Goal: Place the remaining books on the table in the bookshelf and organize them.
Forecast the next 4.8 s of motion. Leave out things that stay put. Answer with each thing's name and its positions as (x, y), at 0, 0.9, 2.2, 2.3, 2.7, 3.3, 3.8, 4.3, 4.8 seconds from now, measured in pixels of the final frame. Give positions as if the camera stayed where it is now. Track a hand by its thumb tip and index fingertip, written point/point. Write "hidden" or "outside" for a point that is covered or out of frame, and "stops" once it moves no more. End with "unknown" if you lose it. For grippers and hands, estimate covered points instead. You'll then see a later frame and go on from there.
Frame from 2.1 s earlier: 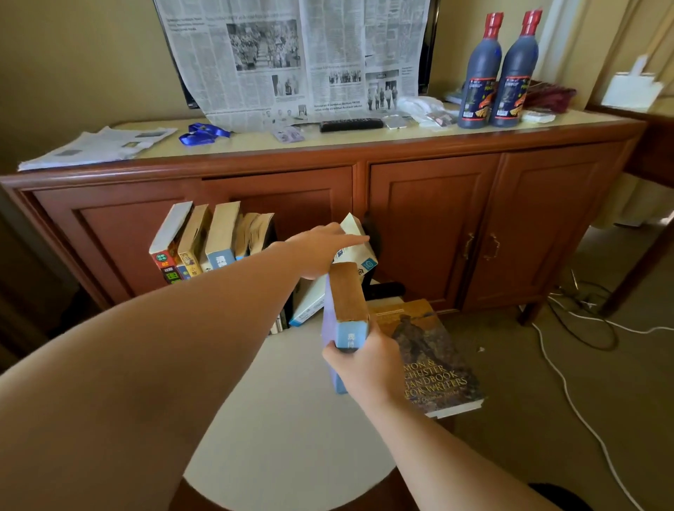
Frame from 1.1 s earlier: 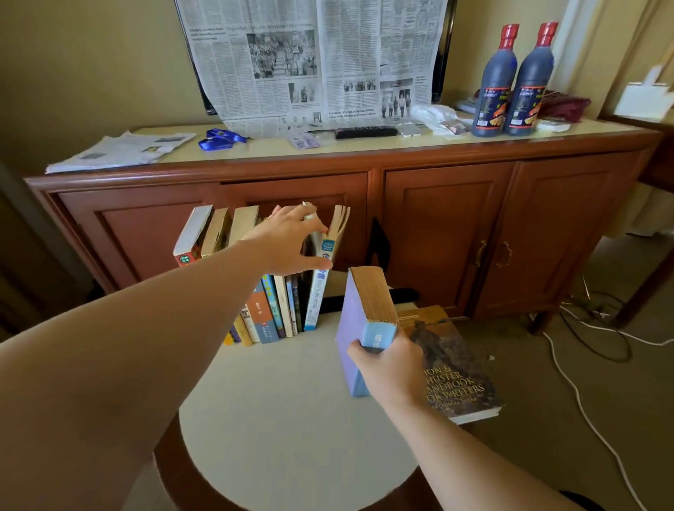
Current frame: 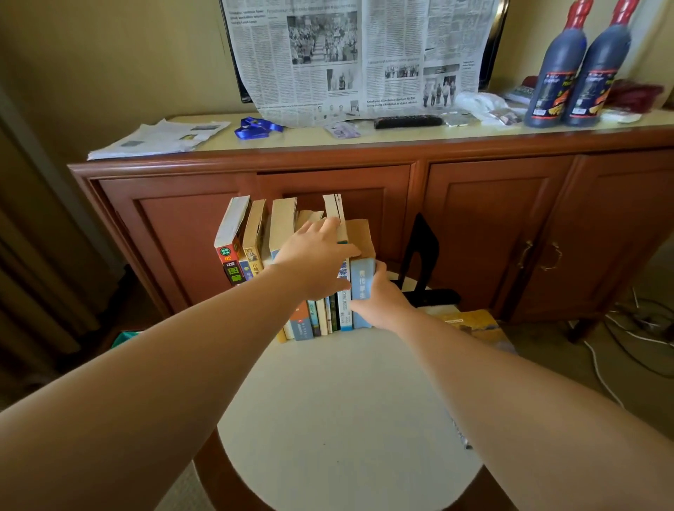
yellow and purple hardcover writers' handbook: (479, 335) (471, 390) (463, 367) (454, 346) (459, 347) (474, 365) (446, 359) (448, 370) (457, 367)
left hand: (354, 282)/(364, 244) (364, 294)/(361, 247) (371, 301)/(365, 246) (371, 300)/(364, 245) (374, 301)/(364, 245) (379, 310)/(367, 245) (370, 311)/(366, 245) stops
right hand: (351, 303)/(366, 265) (416, 376)/(475, 329) (470, 324)/(487, 353) (472, 312)/(479, 339) (482, 333)/(477, 345) (458, 324)/(470, 297) (473, 297)/(430, 285) (403, 314)/(422, 280) (428, 330)/(459, 318)

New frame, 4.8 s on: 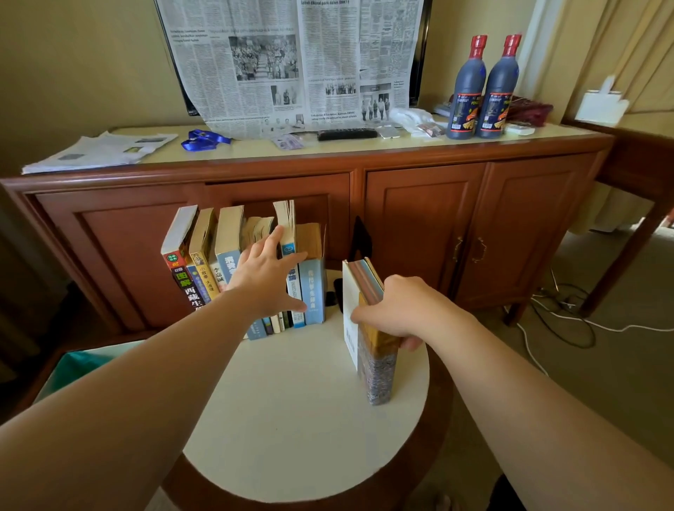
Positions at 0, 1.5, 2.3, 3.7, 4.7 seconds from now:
yellow and purple hardcover writers' handbook: (372, 337) (332, 271) (326, 266) (330, 264) (331, 267)
left hand: (313, 305)/(307, 246) (311, 298)/(306, 243) (292, 297)/(296, 250) (252, 328)/(213, 300) (238, 341)/(213, 340)
right hand: (356, 313)/(384, 302) (307, 240)/(339, 241) (304, 260)/(328, 248) (296, 318)/(324, 286) (305, 325)/(355, 299)

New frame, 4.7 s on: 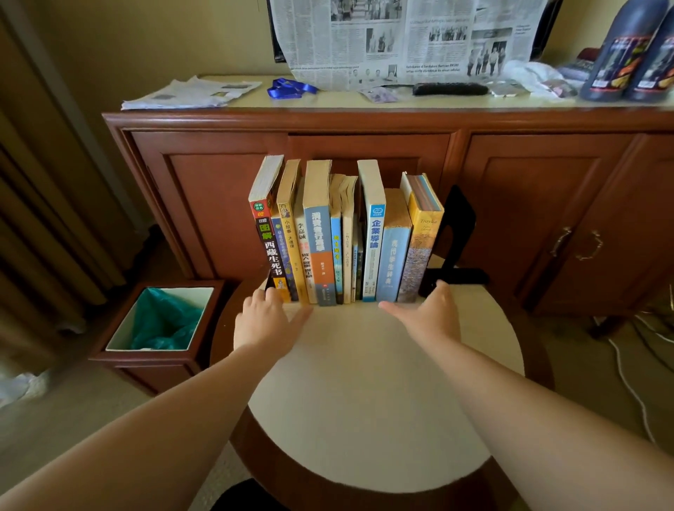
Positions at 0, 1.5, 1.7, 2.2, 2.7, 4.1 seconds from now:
left hand: (309, 305)/(283, 300) (317, 330)/(343, 293) (317, 329)/(343, 291) (320, 326)/(344, 290) (346, 326)/(366, 283) (354, 325)/(369, 282)
right hand: (381, 301)/(439, 280) (370, 322)/(404, 318) (369, 323)/(403, 319) (369, 324)/(402, 319) (369, 324)/(402, 325) (404, 286)/(417, 296)

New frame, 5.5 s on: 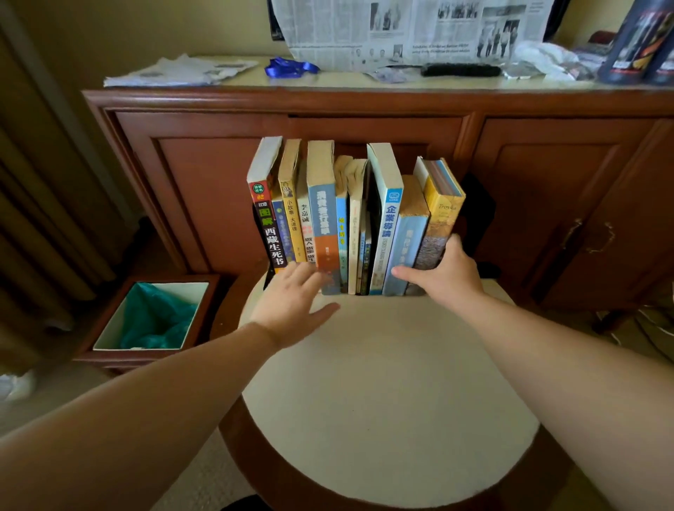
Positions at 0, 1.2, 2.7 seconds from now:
left hand: (338, 303)/(326, 280) (324, 286)/(296, 247) (325, 286)/(292, 246)
right hand: (393, 269)/(432, 246) (372, 279)/(409, 243) (385, 278)/(417, 248)

